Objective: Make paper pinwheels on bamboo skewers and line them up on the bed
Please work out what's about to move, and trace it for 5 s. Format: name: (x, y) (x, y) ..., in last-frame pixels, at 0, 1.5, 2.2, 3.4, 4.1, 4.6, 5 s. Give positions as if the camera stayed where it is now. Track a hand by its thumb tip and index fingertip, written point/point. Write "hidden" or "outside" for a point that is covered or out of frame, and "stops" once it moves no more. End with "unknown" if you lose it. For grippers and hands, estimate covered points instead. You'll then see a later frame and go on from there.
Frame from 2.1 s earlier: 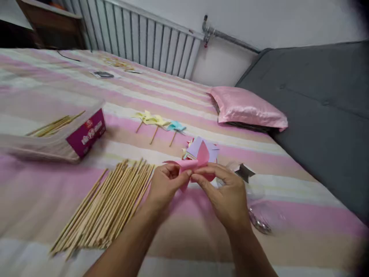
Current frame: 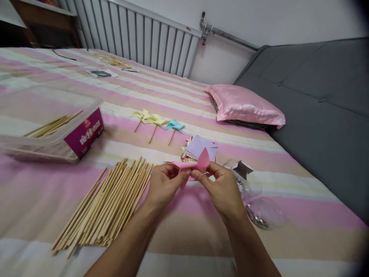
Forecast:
pink paper pinwheel: (191, 168) (190, 169) (211, 165) (239, 170) (249, 171) (237, 169) (235, 169)
bunch of bamboo skewers: (108, 205) (108, 205) (108, 205) (111, 208) (100, 180) (93, 170) (94, 172)
left hand: (194, 171)/(192, 173) (192, 171)/(184, 180) (183, 169)/(181, 165) (151, 194)/(135, 171) (115, 182)/(105, 175) (119, 172)/(101, 156) (127, 168)/(120, 169)
right hand: (193, 170)/(190, 167) (195, 170)/(191, 176) (209, 165)/(204, 160) (243, 172)/(230, 164) (253, 172)/(238, 164) (242, 172)/(227, 163) (240, 171)/(225, 162)

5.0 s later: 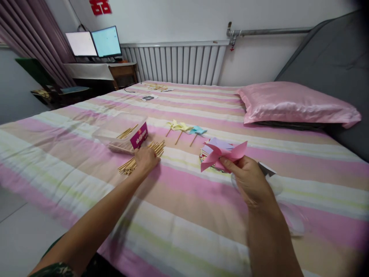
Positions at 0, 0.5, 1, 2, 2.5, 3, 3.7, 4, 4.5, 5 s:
pink paper pinwheel: (221, 156) (226, 155) (210, 166) (208, 160) stops
single bamboo skewer: hidden (178, 146) (199, 151) (198, 154) stops
left hand: (159, 157)/(155, 158) (184, 143)/(183, 146) (199, 156)/(205, 154) (194, 156)/(195, 157) stops
right hand: (221, 156)/(217, 152) (224, 156)/(220, 154) (211, 162)/(210, 161) (211, 161)/(209, 157) stops

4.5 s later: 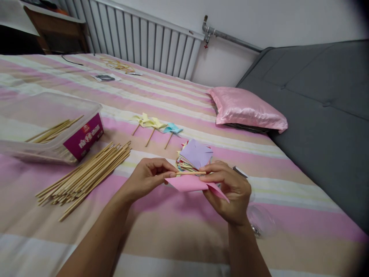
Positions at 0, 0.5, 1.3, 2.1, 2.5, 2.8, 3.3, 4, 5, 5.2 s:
pink paper pinwheel: (198, 184) (198, 184) (197, 184) (197, 185) (197, 185) (197, 185) (198, 183) (199, 186) (199, 182) (199, 175)
right hand: (202, 184)/(202, 181) (202, 184)/(201, 182) (201, 185)/(201, 182) (201, 183)/(201, 181) (201, 183)/(201, 182) (201, 182)/(201, 181) (204, 181)/(208, 182) (204, 182)/(210, 176) (204, 179)/(204, 171) (203, 174)/(205, 163)

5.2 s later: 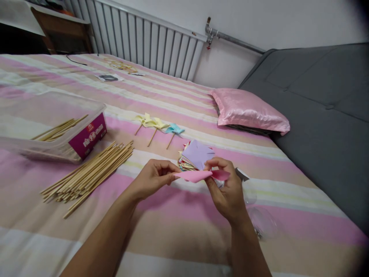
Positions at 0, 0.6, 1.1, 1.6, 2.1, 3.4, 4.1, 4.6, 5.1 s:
pink paper pinwheel: (202, 175) (200, 151) (209, 157) (214, 160) (215, 161) (205, 148) (213, 155) (221, 163) (217, 159)
single bamboo skewer: (184, 174) (188, 168) (201, 182) (206, 184) (207, 185) (199, 169) (200, 172) (203, 178) (200, 175)
left hand: (182, 178)/(182, 179) (188, 174)/(188, 169) (206, 184)/(203, 183) (212, 186)/(205, 186) (211, 187)/(207, 190) (201, 177)/(202, 177) (200, 178)/(202, 180) (203, 182)/(203, 183) (201, 179)/(200, 179)
right hand: (205, 175)/(207, 164) (224, 159)/(231, 150) (215, 160)/(215, 159) (215, 161)/(215, 160) (215, 161)/(216, 164) (222, 159)/(220, 163) (246, 158)/(242, 145) (249, 161)/(237, 148) (243, 160)/(231, 155)

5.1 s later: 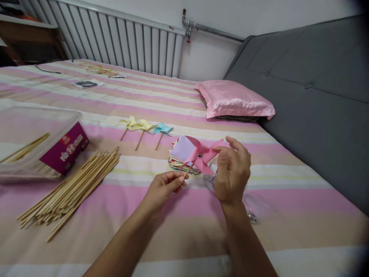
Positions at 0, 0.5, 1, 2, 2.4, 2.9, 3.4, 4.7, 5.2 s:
pink paper pinwheel: (200, 155) (195, 151) (191, 148) (192, 149) (197, 153) (204, 158) (203, 158) (203, 155) (193, 144)
single bamboo skewer: (187, 173) (183, 171) (182, 168) (182, 169) (185, 172) (187, 177) (187, 177) (185, 173) (180, 165)
left hand: (187, 178)/(188, 178) (184, 175)/(186, 175) (184, 174)/(185, 174) (182, 174)/(184, 174) (185, 175)/(186, 177) (188, 179)/(189, 180) (188, 181)/(190, 182) (183, 180)/(185, 177) (180, 175)/(180, 171)
right hand: (224, 153)/(213, 149) (223, 154)/(210, 157) (212, 157)/(200, 162) (210, 156)/(204, 146) (204, 155)/(207, 152) (204, 158)/(204, 154) (204, 159)/(203, 155) (206, 154)/(205, 152) (206, 155)/(204, 153)

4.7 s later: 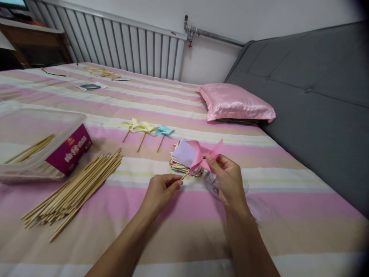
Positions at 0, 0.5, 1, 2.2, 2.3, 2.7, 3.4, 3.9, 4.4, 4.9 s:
pink paper pinwheel: (204, 157) (194, 146) (193, 146) (201, 152) (202, 154) (205, 153) (207, 154) (181, 136) (160, 130) (147, 128)
single bamboo skewer: (186, 175) (181, 167) (181, 167) (183, 170) (183, 168) (184, 167) (185, 167) (174, 161) (159, 153) (147, 151)
left hand: (185, 182)/(186, 179) (181, 176)/(181, 173) (182, 177)/(180, 173) (181, 179)/(181, 176) (180, 178)/(179, 175) (179, 177)/(178, 175) (180, 178)/(180, 174) (178, 172)/(175, 171) (163, 163)/(162, 166) (150, 159)/(150, 162)
right hand: (208, 156)/(206, 154) (207, 157)/(206, 155) (204, 159)/(203, 155) (215, 156)/(212, 148) (217, 158)/(210, 148) (217, 161)/(208, 151) (216, 160)/(206, 152) (214, 160)/(215, 151) (194, 165)/(191, 164) (172, 184)/(167, 179)

